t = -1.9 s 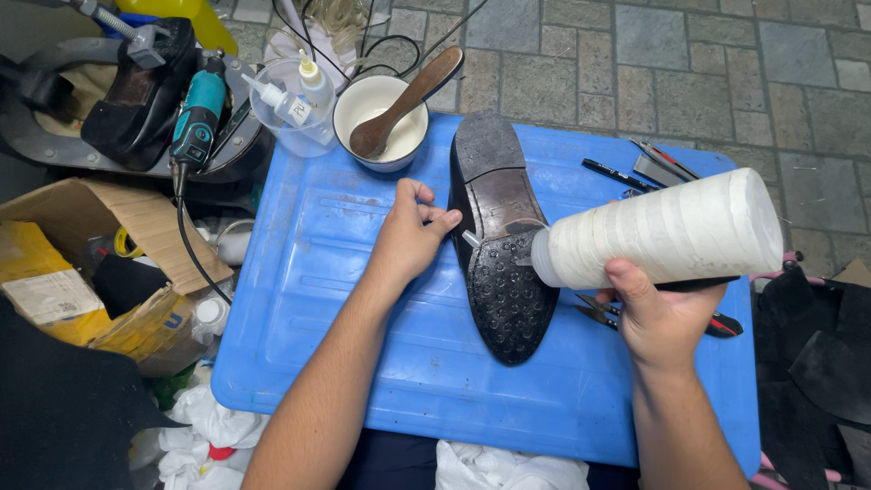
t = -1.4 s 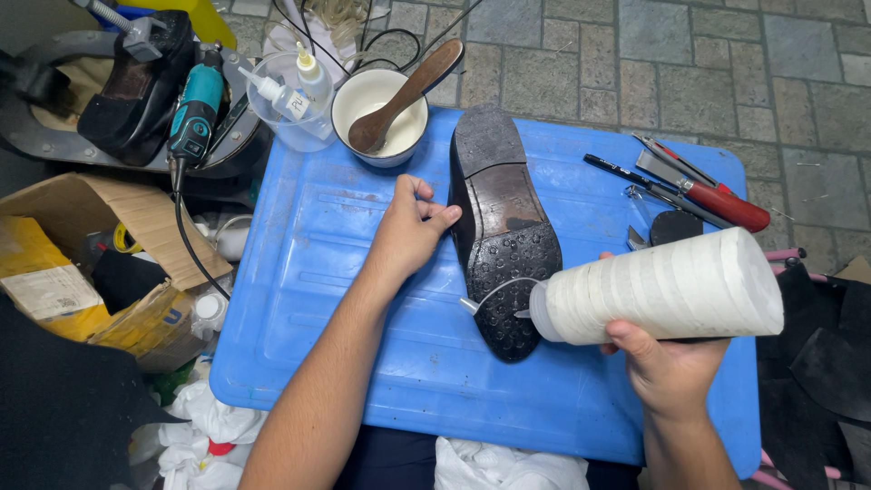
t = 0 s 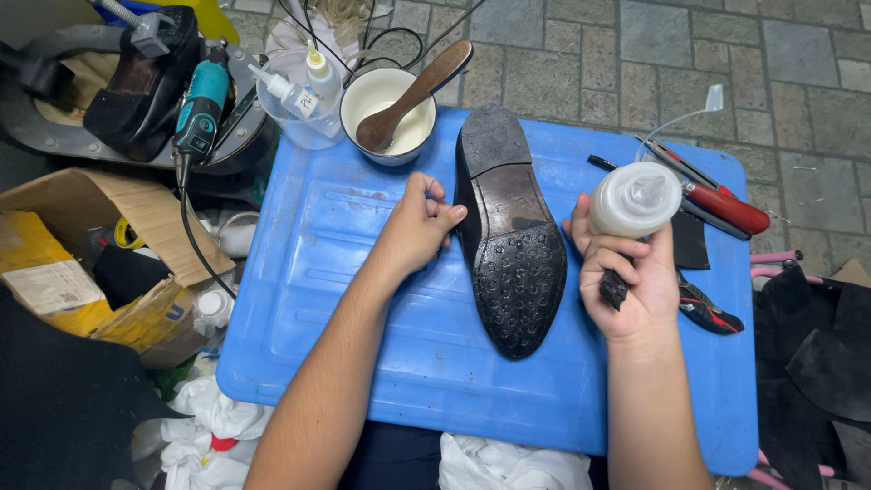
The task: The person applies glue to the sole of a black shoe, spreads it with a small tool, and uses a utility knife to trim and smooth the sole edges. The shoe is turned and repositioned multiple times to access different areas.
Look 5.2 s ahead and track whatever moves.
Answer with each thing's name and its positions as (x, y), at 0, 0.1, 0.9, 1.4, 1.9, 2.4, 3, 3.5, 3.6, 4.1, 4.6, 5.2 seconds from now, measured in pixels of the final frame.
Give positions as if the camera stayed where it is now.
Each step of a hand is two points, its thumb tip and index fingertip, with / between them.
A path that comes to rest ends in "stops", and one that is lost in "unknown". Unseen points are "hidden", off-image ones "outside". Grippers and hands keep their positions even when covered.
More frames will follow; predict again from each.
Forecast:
black leather loafer: (508, 229) (508, 229) (519, 235) (459, 269) (452, 271) (459, 267) (462, 267) (453, 268) stops
small black brush: (614, 286) (614, 282) hidden hidden hidden hidden hidden (647, 298) (619, 286) (537, 334) (528, 297) (558, 311)
left hand: (463, 209)/(441, 198) (463, 211)/(441, 198) (479, 225)/(449, 209) (429, 330)/(393, 305) (417, 323)/(390, 203) (395, 308)/(335, 186) (394, 302)/(334, 184) (396, 308)/(334, 187) (395, 308)/(336, 188) stops
right hand: (669, 197)/(575, 209) (667, 200)/(565, 211) (503, 326)/(620, 247) (510, 356)/(538, 213) (511, 350)/(518, 204) (525, 346)/(552, 215) (561, 332)/(614, 232) (635, 296)/(609, 267) (605, 296)/(598, 267) (526, 335)/(525, 311) (534, 305)/(525, 279) (553, 306)/(553, 285)

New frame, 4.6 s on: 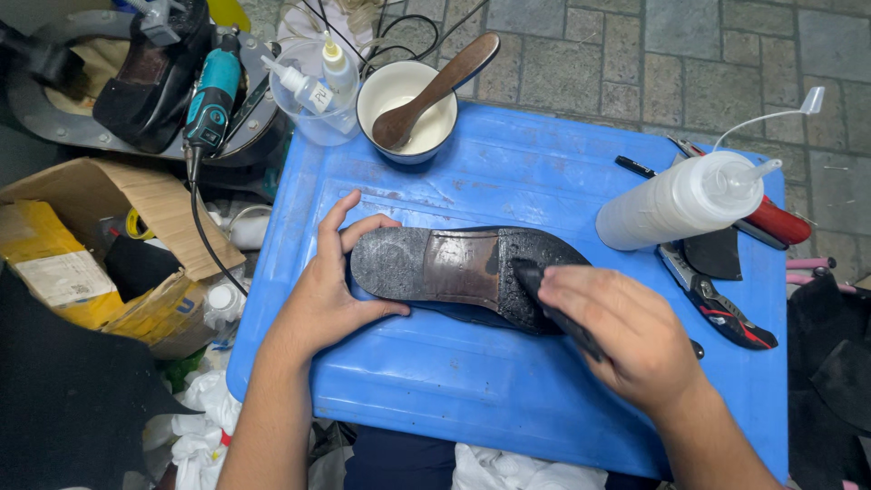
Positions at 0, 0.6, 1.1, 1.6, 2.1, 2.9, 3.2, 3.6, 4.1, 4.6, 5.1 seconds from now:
black leather loafer: (476, 275) (477, 273) (474, 272) (478, 271) (478, 270) (475, 266) (477, 267) (479, 271) (480, 268) (475, 259) (474, 257)
small black brush: (558, 310) (590, 326) (627, 309) (665, 303) (625, 327) (639, 324) (652, 327) (632, 283) (577, 283) (730, 290) (654, 332)
left hand: (410, 317)/(355, 193) (407, 316)/(355, 192) (407, 314)/(357, 192) (408, 314)/(359, 191) (406, 312)/(362, 193) (406, 312)/(359, 190) (407, 312)/(361, 190) (409, 314)/(363, 193) (411, 310)/(361, 191) (405, 288)/(338, 182) (405, 289)/(341, 181)
right hand: (564, 319)/(556, 292) (584, 320)/(586, 298) (617, 311)/(622, 294) (642, 298)/(648, 283) (612, 321)/(627, 311) (631, 326)/(638, 310) (633, 324)/(648, 312) (606, 283)/(613, 264) (576, 291)/(577, 269) (729, 296)/(753, 277) (642, 331)/(639, 288)

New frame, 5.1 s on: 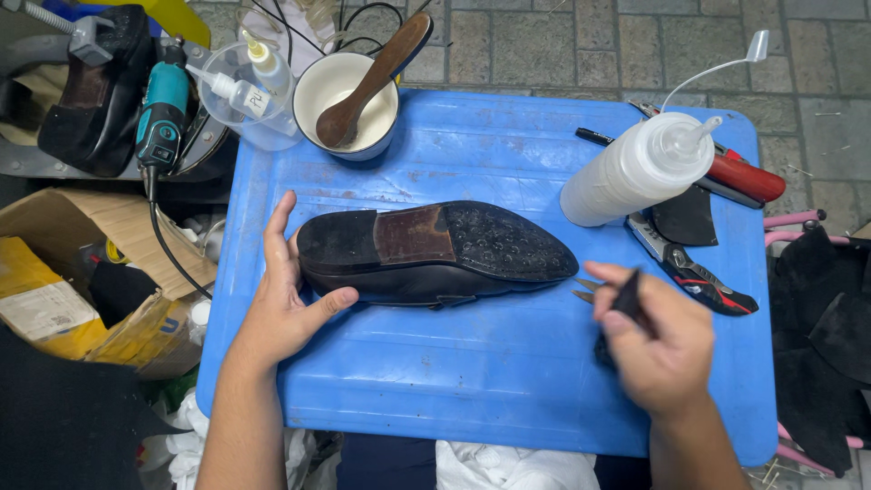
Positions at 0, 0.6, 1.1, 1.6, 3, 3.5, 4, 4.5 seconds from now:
black leather loafer: (433, 255) (431, 252) (431, 252) (415, 265) (405, 269) stops
small black brush: (622, 313) (532, 342) (548, 338) (674, 300) (573, 314) (556, 308) (580, 280) (573, 285)
left hand: (364, 296)/(286, 193) (357, 296)/(287, 194) (357, 297)/(285, 194) (307, 255)/(251, 190) (307, 258)/(247, 195) (308, 260)/(246, 196) stops
right hand: (611, 313)/(602, 269) (526, 359)/(539, 282) (541, 353)/(556, 282) (666, 314)/(650, 301) (557, 318)/(518, 272) (546, 320)/(506, 267) (527, 270)/(560, 272) (514, 272)/(547, 270)

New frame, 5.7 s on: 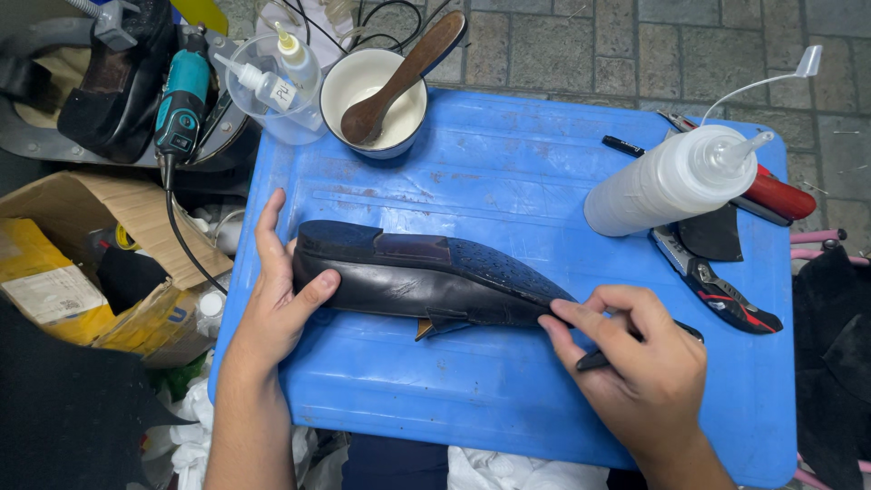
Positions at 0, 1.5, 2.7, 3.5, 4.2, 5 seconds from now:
small black brush: (606, 354) (582, 363) (579, 361) (602, 371) (616, 335) (620, 339)
left hand: (339, 274)/(277, 191) (336, 276)/(282, 194) (337, 279)/(275, 197) (528, 304)/(474, 307) (513, 305)/(471, 306) (515, 306)/(472, 304)
right hand: (545, 324)/(561, 303) (534, 332)/(530, 307) (530, 331)/(529, 305) (546, 341)/(544, 322) (538, 331)/(532, 305) (544, 336)/(538, 309)

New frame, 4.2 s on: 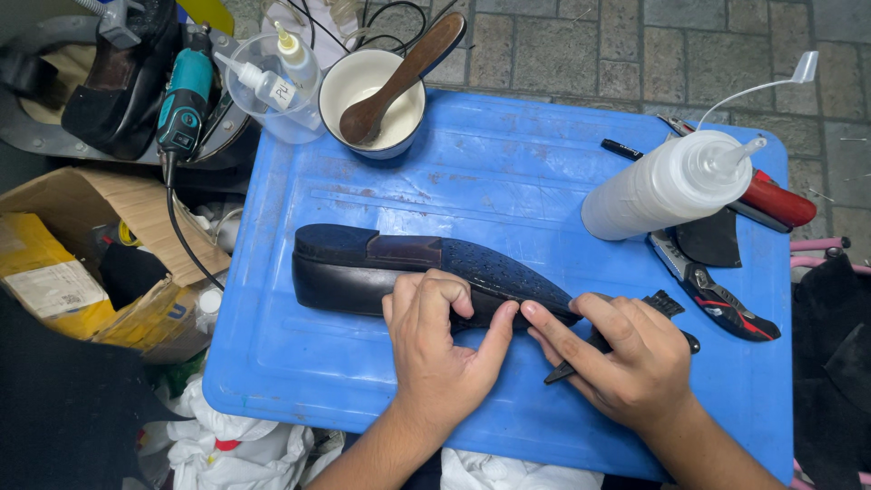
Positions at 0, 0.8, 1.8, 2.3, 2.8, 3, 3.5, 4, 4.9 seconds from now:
small black brush: (612, 339) (616, 343) (617, 341) (619, 342) (620, 344) (628, 347) (633, 357) (630, 360) (625, 361)
left hand: (511, 308)/(468, 308) (512, 309)/(469, 306) (510, 308)/(464, 306) (509, 307)/(464, 305) (508, 308)/(462, 304) (505, 307)/(462, 305) (504, 303)/(458, 301) (505, 301)/(455, 292) (491, 296)/(453, 295)
right hand: (535, 334)/(529, 308) (541, 339)/(535, 312) (542, 338)/(534, 314) (547, 334)/(540, 313) (550, 338)/(543, 313) (556, 339)/(550, 316) (560, 336)/(568, 330) stops

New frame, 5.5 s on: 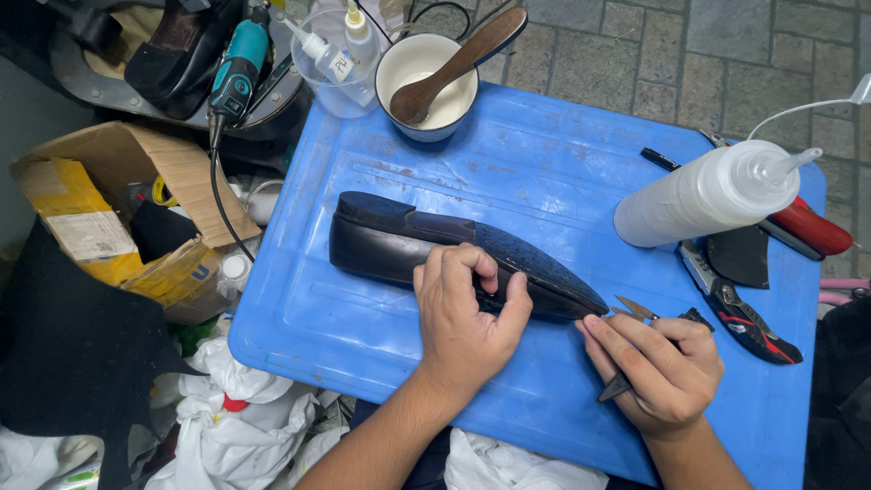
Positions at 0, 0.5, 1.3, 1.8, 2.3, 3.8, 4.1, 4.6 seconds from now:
small black brush: (653, 357) (653, 355) (652, 351) (652, 353) (689, 364) (643, 268) stops
black thread snips: (642, 313) (642, 313) (642, 313) (642, 313) (642, 313) (664, 335) (651, 328) (583, 287)
left hand: (524, 277)/(492, 267) (525, 276)/(493, 268) (533, 281)/(492, 265) (534, 277)/(493, 264) (532, 278)/(492, 267) (519, 295)/(502, 266) (532, 288)/(501, 265) (528, 289)/(499, 268)
right hand: (580, 329)/(594, 319) (582, 328)/(593, 318) (580, 325)/(594, 314) (579, 326)/(594, 316) (659, 338)/(672, 319) (665, 338)/(672, 325) (629, 332)/(640, 310) (572, 300)/(576, 271)

